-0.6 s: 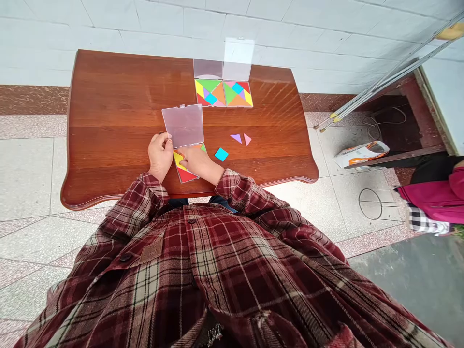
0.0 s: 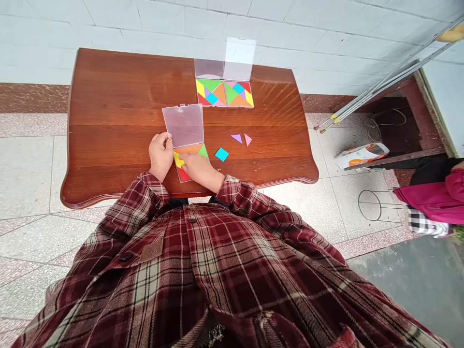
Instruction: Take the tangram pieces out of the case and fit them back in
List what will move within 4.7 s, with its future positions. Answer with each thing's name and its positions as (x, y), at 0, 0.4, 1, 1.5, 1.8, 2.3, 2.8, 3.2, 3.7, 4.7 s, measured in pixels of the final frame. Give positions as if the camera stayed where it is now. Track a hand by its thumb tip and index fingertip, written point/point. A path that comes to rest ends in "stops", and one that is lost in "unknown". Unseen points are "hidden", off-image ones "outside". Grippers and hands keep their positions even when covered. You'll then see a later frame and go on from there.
blue square tangram piece: (222, 155) (221, 154) (222, 152) (200, 169) (197, 169) stops
right hand: (185, 165)/(181, 162) (223, 148)/(219, 147) (220, 159)/(224, 150) (201, 166)/(202, 169) (202, 168)/(199, 168) (198, 173)/(192, 165) (200, 174)/(191, 169) (198, 176)/(189, 172) (198, 171)/(190, 171) (238, 143)/(236, 138)

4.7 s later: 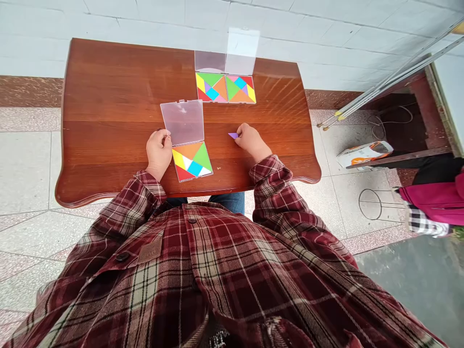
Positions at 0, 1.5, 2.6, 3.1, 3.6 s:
small purple triangle tangram piece: (234, 135) (226, 144) stops
right hand: (238, 141)/(236, 135) (231, 142)/(232, 142) (192, 158)/(193, 160) (198, 154)/(198, 158) (227, 148)/(228, 143)

